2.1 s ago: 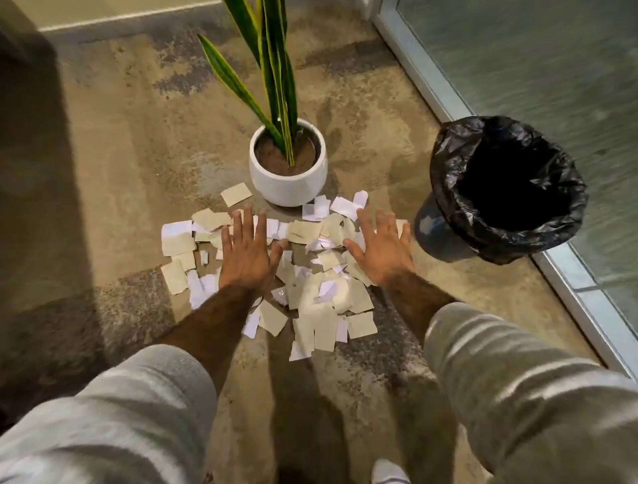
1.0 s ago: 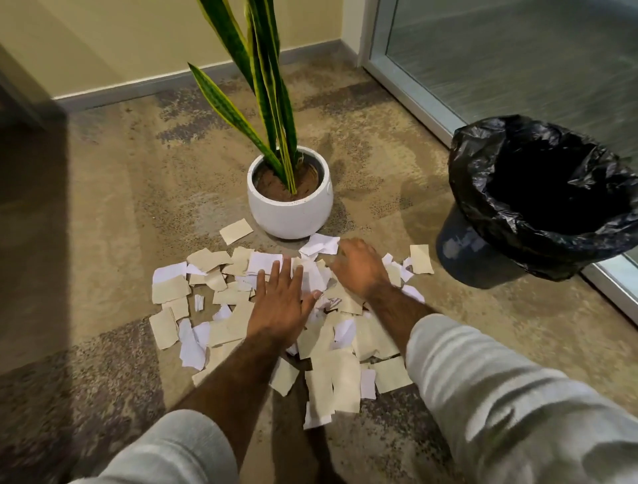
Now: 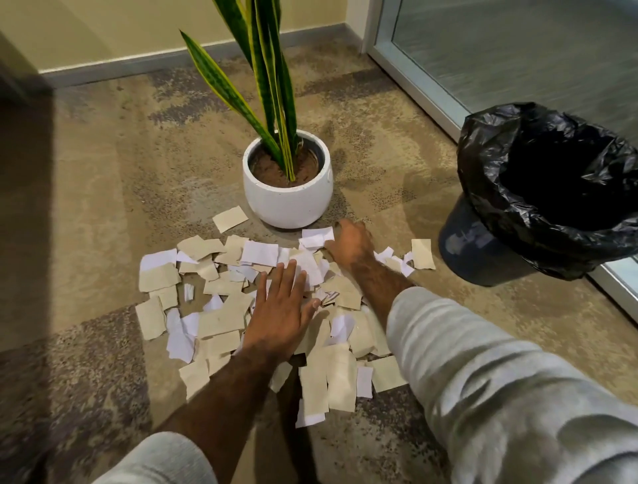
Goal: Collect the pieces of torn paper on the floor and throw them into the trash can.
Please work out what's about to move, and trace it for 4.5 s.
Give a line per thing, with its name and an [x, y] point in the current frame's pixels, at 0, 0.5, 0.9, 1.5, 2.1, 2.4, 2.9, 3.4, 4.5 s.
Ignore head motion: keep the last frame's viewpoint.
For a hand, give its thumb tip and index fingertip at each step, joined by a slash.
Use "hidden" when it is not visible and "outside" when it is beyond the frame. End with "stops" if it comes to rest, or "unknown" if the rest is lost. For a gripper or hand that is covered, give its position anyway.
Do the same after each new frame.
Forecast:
bunch of torn paper scraps: [334, 301] [334, 301] [334, 301] [334, 301] [326, 313] [324, 305] [321, 296] [333, 243] [522, 78]
left hand: [314, 297]/[301, 267] [313, 304]/[291, 277] [311, 309]/[297, 296] [288, 295]/[283, 299] [329, 322]/[280, 292] [327, 322]/[301, 275] [319, 294]/[328, 292] [329, 232]/[335, 235] [523, 65]/[534, 69]
right hand: [327, 245]/[339, 226] [322, 269]/[313, 273] [409, 270]/[401, 255] [389, 274]/[383, 266] [334, 321]/[366, 270] [330, 343]/[333, 268] [317, 309]/[322, 293] [333, 259]/[339, 243] [521, 91]/[529, 83]

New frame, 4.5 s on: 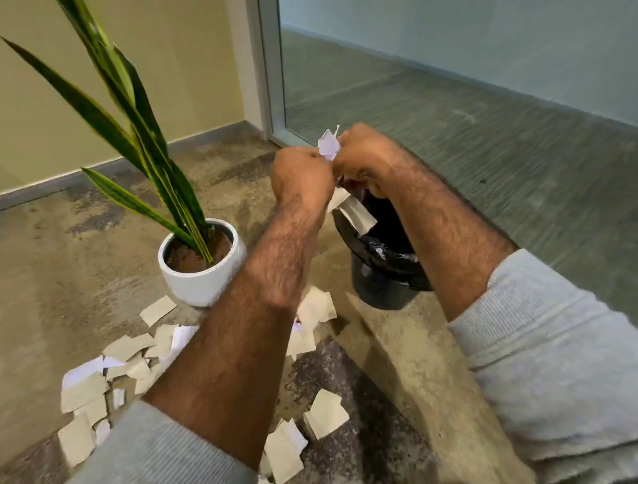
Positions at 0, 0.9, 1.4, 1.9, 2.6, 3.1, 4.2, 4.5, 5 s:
bunch of torn paper scraps: [334, 168] [405, 208] hidden hidden hidden hidden hidden hidden hidden
left hand: [327, 163]/[335, 164] [406, 207]/[408, 205] [375, 199]/[365, 176] [179, 335]/[164, 314] [137, 403]/[106, 387] stops
right hand: [333, 177]/[334, 173] [403, 208]/[407, 212] [403, 216]/[411, 190] [237, 297]/[240, 291] [228, 322]/[238, 329] [151, 328]/[131, 309] [149, 309]/[142, 304] [146, 317]/[131, 300] [130, 329]/[118, 329]

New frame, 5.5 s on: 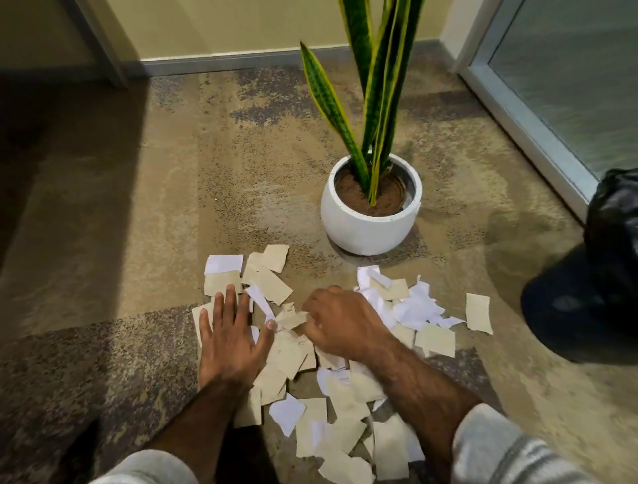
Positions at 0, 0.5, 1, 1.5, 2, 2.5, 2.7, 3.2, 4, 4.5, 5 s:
bunch of torn paper scraps: [394, 299] [394, 299] [394, 299] [379, 325] [371, 331] [389, 311] [423, 292] outside outside hidden hidden
left hand: [267, 320]/[243, 293] [320, 295]/[303, 278] [339, 310]/[314, 296] [348, 304]/[321, 293] [350, 323]/[353, 306] [357, 301]/[365, 287] [382, 280]/[392, 264] outside outside outside [363, 310]/[355, 284]
right hand: [315, 311]/[317, 310] [420, 306]/[427, 295] [448, 331]/[469, 317] [400, 339]/[419, 300] [362, 353]/[368, 303] [382, 321]/[384, 300] [408, 304]/[413, 282] outside outside outside [410, 306]/[401, 290]

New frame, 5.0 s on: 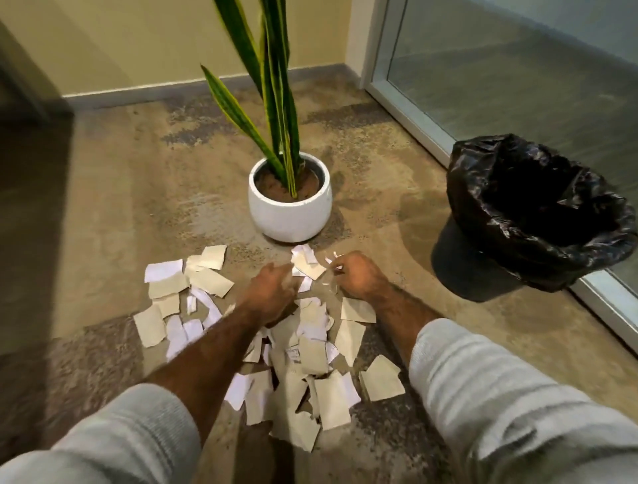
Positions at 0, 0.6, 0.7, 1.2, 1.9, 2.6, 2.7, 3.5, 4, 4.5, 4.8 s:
bunch of torn paper scraps: [312, 319] [309, 308] [308, 305] [316, 315] [317, 327] [311, 318] [310, 316] [332, 256] [488, 134] [570, 196] [554, 202]
left hand: [296, 287]/[289, 267] [306, 279]/[309, 266] [302, 290]/[312, 285] [305, 300]/[305, 283] [305, 314]/[285, 297] [301, 325]/[304, 307] [300, 326]/[304, 310] [324, 253]/[330, 238] [483, 129]/[485, 113] [562, 187]/[575, 185] [580, 161]/[582, 171]
right hand: [338, 278]/[330, 267] [315, 288]/[303, 277] [319, 290]/[304, 281] [342, 275]/[332, 272] [350, 336]/[371, 308] [306, 346]/[316, 303] [303, 343]/[317, 306] [334, 278]/[341, 253] [503, 169]/[504, 145] [569, 217]/[583, 203] [545, 218]/[569, 178]

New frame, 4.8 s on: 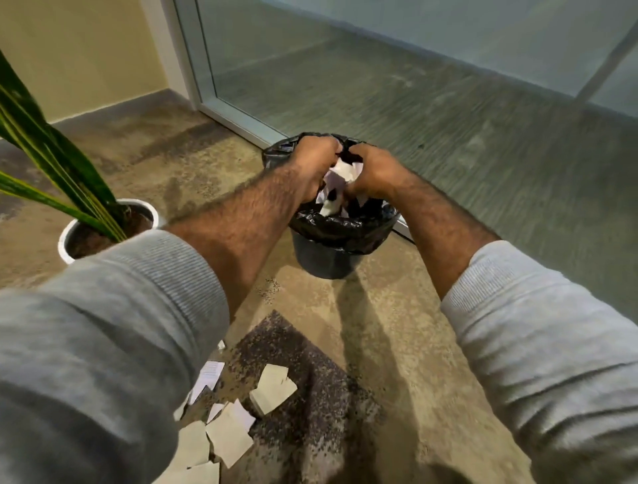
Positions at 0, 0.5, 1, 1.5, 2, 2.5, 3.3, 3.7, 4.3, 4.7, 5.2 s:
bunch of torn paper scraps: [209, 441] [209, 441] [209, 441] [163, 417] [167, 402] [165, 400] [161, 387] [150, 353] [160, 271] [250, 173] [346, 144]
left hand: [339, 147]/[345, 154] [250, 135]/[280, 146] [257, 408]/[240, 371] [182, 400]/[167, 359] [169, 397]/[138, 373] [110, 395]/[71, 396] [138, 401]/[130, 375] [125, 378]/[119, 350] [133, 289]/[128, 261] [227, 185]/[217, 150] [331, 160]/[331, 126]
right hand: [341, 197]/[350, 159] [263, 173]/[257, 161] [245, 355]/[255, 351] [235, 380]/[265, 366] [213, 330]/[202, 308] [204, 386]/[209, 340] [168, 408]/[148, 370] [158, 374]/[135, 354] [175, 297]/[152, 276] [256, 196]/[239, 166] [354, 169]/[349, 144]

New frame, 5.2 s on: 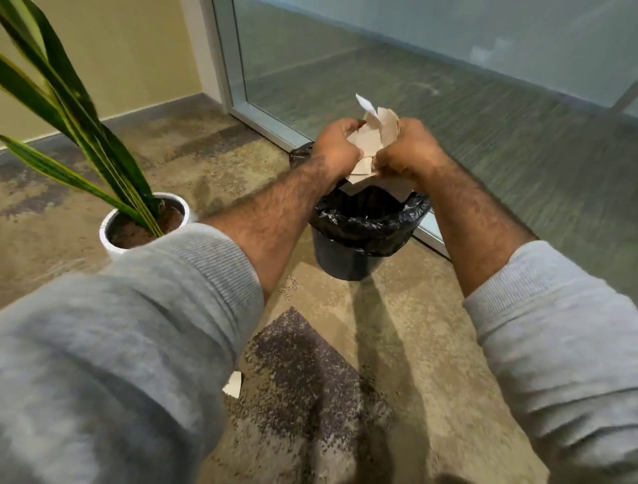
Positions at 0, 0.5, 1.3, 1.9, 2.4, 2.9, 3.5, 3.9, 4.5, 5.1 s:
bunch of torn paper scraps: [371, 148] [358, 210] [358, 210] hidden hidden hidden hidden hidden hidden hidden
bunch of torn paper scraps: [46, 390] [46, 390] [46, 390] [72, 407] [63, 410] [81, 393] [140, 404] [140, 404] [146, 397] [147, 389]
left hand: [356, 162]/[358, 130] [355, 149]/[355, 115] [96, 347]/[73, 331] [46, 427]/[18, 412] [22, 438]/outside [29, 437]/outside [29, 437]/outside [29, 435]/outside [77, 397]/[41, 427] [100, 372]/[91, 383]
right hand: [379, 171]/[374, 148] [363, 179]/[367, 173] [200, 314]/[198, 296] [145, 378]/[145, 371] [64, 371]/[68, 371] [4, 395]/outside [70, 337]/[69, 325] [95, 358]/[98, 341] [165, 402]/[164, 332] [133, 425]/[132, 355]

